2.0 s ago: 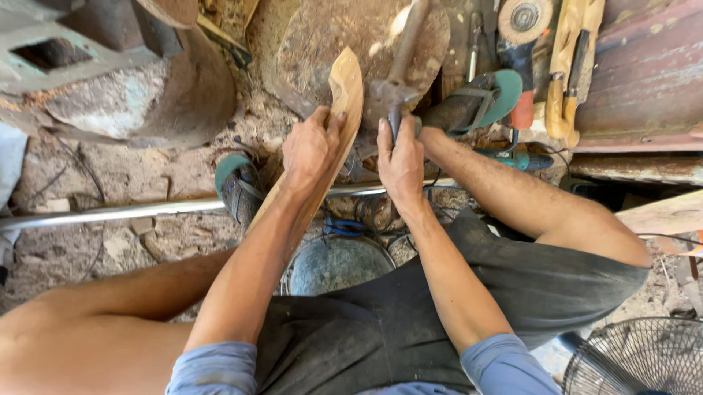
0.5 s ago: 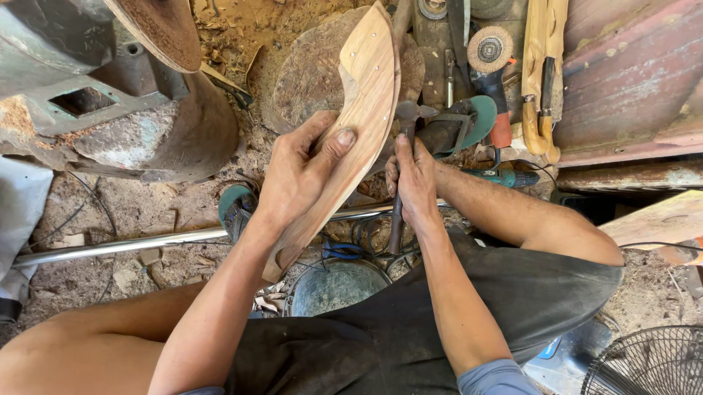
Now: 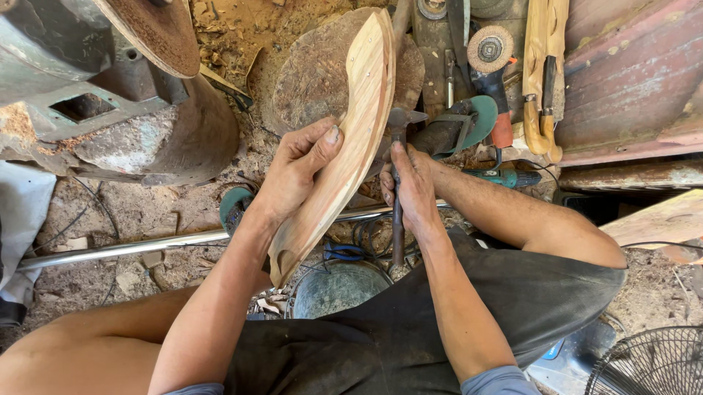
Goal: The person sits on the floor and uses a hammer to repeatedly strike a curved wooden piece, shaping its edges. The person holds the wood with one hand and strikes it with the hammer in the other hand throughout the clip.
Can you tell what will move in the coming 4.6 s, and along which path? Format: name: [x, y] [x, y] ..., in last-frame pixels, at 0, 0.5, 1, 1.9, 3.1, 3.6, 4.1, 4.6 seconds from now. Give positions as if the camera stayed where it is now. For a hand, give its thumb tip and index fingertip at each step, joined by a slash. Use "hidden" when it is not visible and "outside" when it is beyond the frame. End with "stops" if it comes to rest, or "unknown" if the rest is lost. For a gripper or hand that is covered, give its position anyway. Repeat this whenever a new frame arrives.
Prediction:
curved wooden piece: [349, 154] [342, 153] [324, 90] [318, 79] [319, 80] [317, 82] [304, 91] [318, 95]
small metal hammer: [398, 162] [383, 151] [394, 137] [370, 165] [367, 169] [369, 175] [390, 166] [390, 180]
left hand: [339, 136]/[357, 138] [355, 199]/[368, 183] [334, 149]/[326, 133] [331, 124]/[321, 112] [333, 123]/[323, 112] [333, 119]/[321, 106] [303, 124]/[326, 124] [272, 129]/[335, 134]
right hand: [398, 146]/[389, 162] [384, 158]/[370, 154] [372, 143]/[381, 135] [360, 159]/[370, 154] [357, 167]/[369, 161] [355, 163]/[368, 158] [378, 156]/[380, 165] [374, 175]/[380, 180]

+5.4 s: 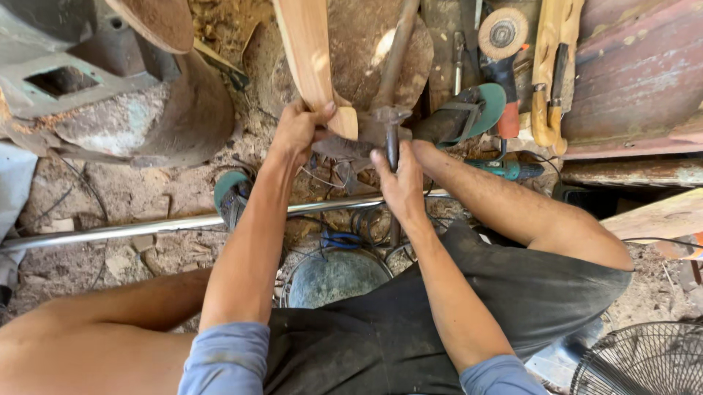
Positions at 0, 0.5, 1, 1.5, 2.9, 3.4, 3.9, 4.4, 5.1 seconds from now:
curved wooden piece: [306, 44] [325, 60] [320, 55] [319, 55] [300, 54] [301, 54] [310, 59] [308, 58] [311, 54]
small metal hammer: [392, 154] [386, 150] [378, 156] [376, 153] [382, 147] [384, 146] [380, 144] [382, 151] [377, 149]
left hand: [333, 106]/[334, 101] [343, 111]/[338, 104] [342, 109]/[338, 105] [341, 111]/[336, 108] [334, 97]/[329, 94] [338, 101]/[338, 97] [346, 104]/[343, 102] [347, 101]/[344, 97] [348, 98]/[345, 95]
right hand: [374, 154]/[388, 159] [375, 145]/[388, 150] [369, 149]/[379, 146] [366, 154]/[377, 147] [370, 145]/[377, 147] [371, 144]/[385, 150] [367, 144]/[383, 148] [370, 143]/[384, 147] [364, 143]/[379, 144]

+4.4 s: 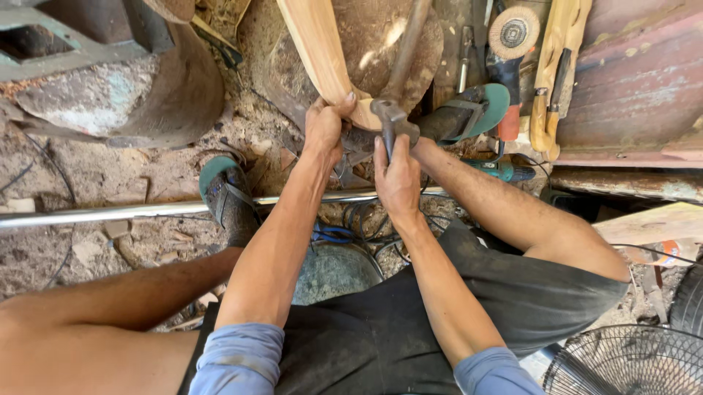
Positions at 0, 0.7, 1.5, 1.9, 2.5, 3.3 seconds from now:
curved wooden piece: [316, 42] [320, 38] [322, 34] [370, 34] [314, 278] [291, 207]
small metal hammer: [390, 146] [384, 143] [408, 144] [410, 160] [412, 140] [405, 135]
left hand: [354, 91]/[351, 87] [355, 88]/[352, 85] [353, 99]/[352, 94] [373, 145]/[378, 128] [329, 124]/[327, 105] [339, 126]/[325, 110]
right hand: [378, 137]/[392, 141] [371, 137]/[386, 138] [396, 131]/[397, 139] [422, 126]/[393, 146] [393, 134]/[401, 126] [394, 129]/[402, 135]

